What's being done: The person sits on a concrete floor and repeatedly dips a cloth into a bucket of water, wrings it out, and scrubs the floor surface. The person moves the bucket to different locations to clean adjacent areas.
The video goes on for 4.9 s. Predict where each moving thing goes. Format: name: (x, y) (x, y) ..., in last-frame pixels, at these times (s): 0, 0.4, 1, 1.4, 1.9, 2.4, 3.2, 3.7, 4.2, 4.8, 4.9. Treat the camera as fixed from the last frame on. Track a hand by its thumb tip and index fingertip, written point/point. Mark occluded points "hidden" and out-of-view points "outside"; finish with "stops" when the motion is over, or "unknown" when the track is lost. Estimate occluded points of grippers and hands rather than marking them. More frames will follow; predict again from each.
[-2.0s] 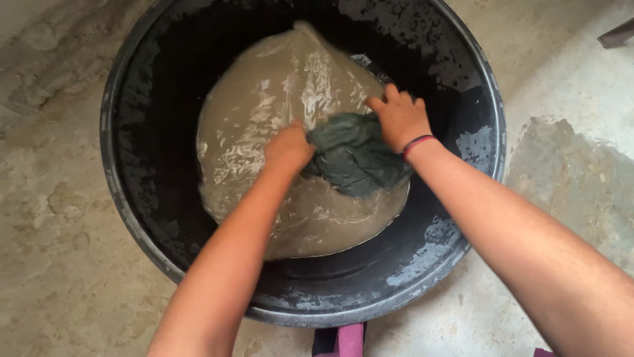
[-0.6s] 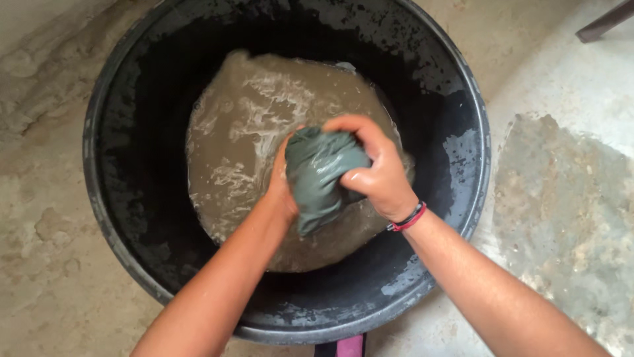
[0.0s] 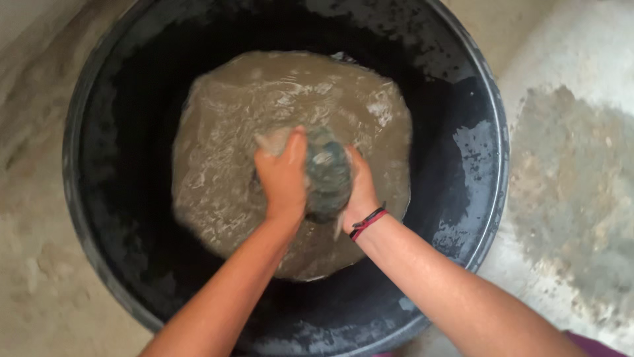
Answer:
teal cleaning cloth: (324, 175) (284, 202) outside outside outside outside (612, 314) (573, 199) (573, 337) outside (595, 348)
left hand: (299, 131)/(306, 139) (282, 154)/(302, 152) outside outside (565, 218)/(559, 199) (604, 295)/(631, 264) (585, 311)/(603, 281) (547, 182)/(562, 164) (546, 336)/(543, 312) outside/(611, 330) outside/(584, 321)
right hand: (349, 148)/(325, 151) (320, 190)/(320, 165) outside outside (600, 251)/outside (613, 306)/(611, 290) (594, 318)/(583, 300) (557, 190)/(559, 179) (567, 347)/(555, 330) outside/(592, 338) outside/(563, 334)

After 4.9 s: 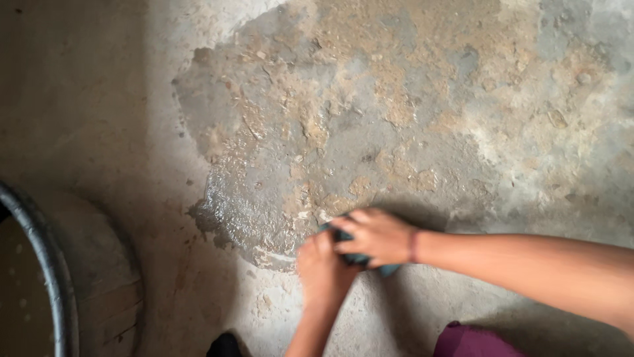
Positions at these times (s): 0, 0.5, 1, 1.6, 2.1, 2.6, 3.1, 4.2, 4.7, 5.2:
teal cleaning cloth: (353, 245) (349, 167) (488, 253) (495, 96) (525, 189) (598, 115) (550, 305) (624, 322) outside (484, 197)
left hand: (361, 261)/(331, 230) (343, 174)/(326, 149) (476, 275)/(477, 227) (466, 99)/(469, 68) (494, 200)/(503, 169) (559, 126)/(565, 100) (531, 300)/(541, 283) (597, 322)/(606, 298) outside (444, 204)/(464, 178)
right hand: (369, 266)/(340, 247) (363, 181)/(337, 161) (492, 277)/(477, 244) (484, 118)/(483, 84) (517, 210)/(514, 181) (583, 149)/(581, 112) (542, 328)/(546, 299) (602, 332)/(609, 302) outside (475, 220)/(475, 191)

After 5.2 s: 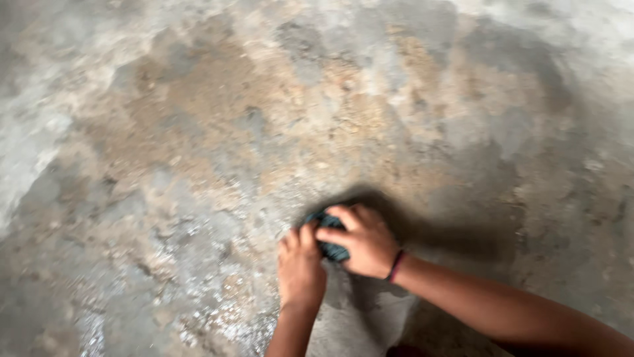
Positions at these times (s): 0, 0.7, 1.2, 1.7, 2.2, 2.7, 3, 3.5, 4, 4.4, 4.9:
teal cleaning cloth: (330, 237) (153, 186) (163, 259) (216, 330) (190, 309) (196, 295) (153, 269) outside (171, 300) (195, 295) (377, 273)
left hand: (310, 257)/(312, 223) (143, 198)/(129, 181) (162, 273)/(142, 266) (210, 340)/(192, 327) (181, 309)/(161, 296) (176, 299)/(156, 286) (117, 287)/(103, 268) outside (139, 297)/(129, 283) (159, 285)/(154, 256) (337, 277)/(331, 242)
right hand: (341, 255)/(322, 235) (179, 193)/(135, 184) (184, 265)/(142, 264) (234, 339)/(196, 328) (192, 330)/(154, 311) (189, 308)/(144, 295) (147, 283)/(93, 267) outside (168, 323)/(118, 285) (201, 311)/(155, 266) (370, 279)/(343, 237)

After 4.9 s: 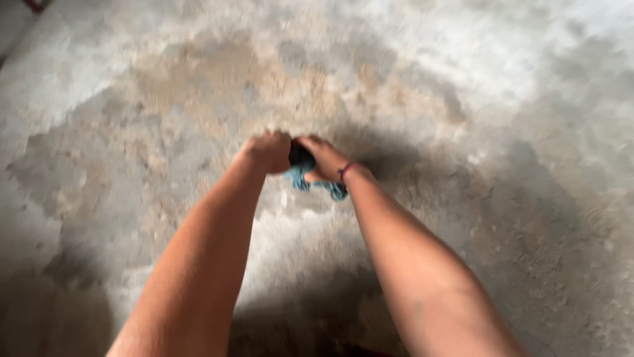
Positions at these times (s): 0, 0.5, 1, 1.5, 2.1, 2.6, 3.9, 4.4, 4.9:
teal cleaning cloth: (305, 169) (178, 177) (172, 199) (115, 267) (104, 285) outside (151, 342) (161, 258) outside
left hand: (278, 159)/(281, 143) (138, 167)/(139, 151) (133, 199)/(136, 179) (89, 247)/(86, 229) (111, 280)/(100, 272) outside (153, 348)/(132, 315) (166, 254)/(148, 241) outside/(166, 352)
right hand: (300, 172)/(288, 137) (182, 183)/(156, 142) (183, 210)/(140, 182) (115, 272)/(87, 236) (117, 289)/(104, 269) outside (154, 349)/(155, 307) (178, 248)/(162, 234) outside/(177, 349)

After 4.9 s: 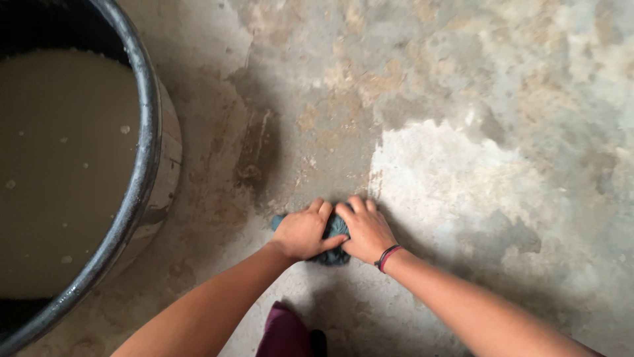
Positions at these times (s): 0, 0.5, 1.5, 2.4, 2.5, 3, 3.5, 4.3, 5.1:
teal cleaning cloth: (331, 236) (390, 124) (409, 219) (433, 201) (437, 201) (420, 115) (467, 202) (481, 142) (469, 119)
left hand: (347, 234)/(328, 204) (409, 120)/(385, 94) (427, 225)/(399, 210) (456, 192)/(426, 182) (461, 201)/(433, 186) (441, 107)/(420, 96) (492, 197)/(465, 185) (503, 133)/(476, 119) (488, 109)/(468, 96)
right hand: (346, 232)/(339, 205) (410, 124)/(401, 93) (425, 220)/(402, 209) (447, 194)/(428, 178) (450, 204)/(433, 186) (436, 112)/(428, 94) (482, 204)/(467, 183) (497, 139)/(490, 121) (486, 112)/(482, 94)

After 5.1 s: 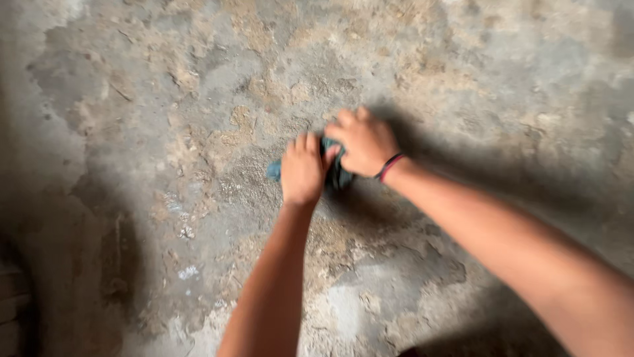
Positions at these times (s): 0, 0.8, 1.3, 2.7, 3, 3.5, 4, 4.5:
teal cleaning cloth: (328, 163) (381, 280) (375, 123) (319, 175) (330, 193) (402, 244) (416, 143) (423, 242)
left hand: (343, 147)/(320, 136) (392, 259)/(366, 243) (400, 114)/(374, 95) (325, 166)/(304, 160) (332, 184)/(310, 177) (417, 229)/(388, 211) (425, 134)/(403, 126) (433, 250)/(410, 226)
right hand: (347, 148)/(331, 131) (398, 259)/(378, 239) (401, 107)/(392, 88) (327, 164)/(315, 149) (339, 185)/(326, 169) (418, 224)/(406, 210) (426, 134)/(420, 117) (437, 245)/(427, 224)

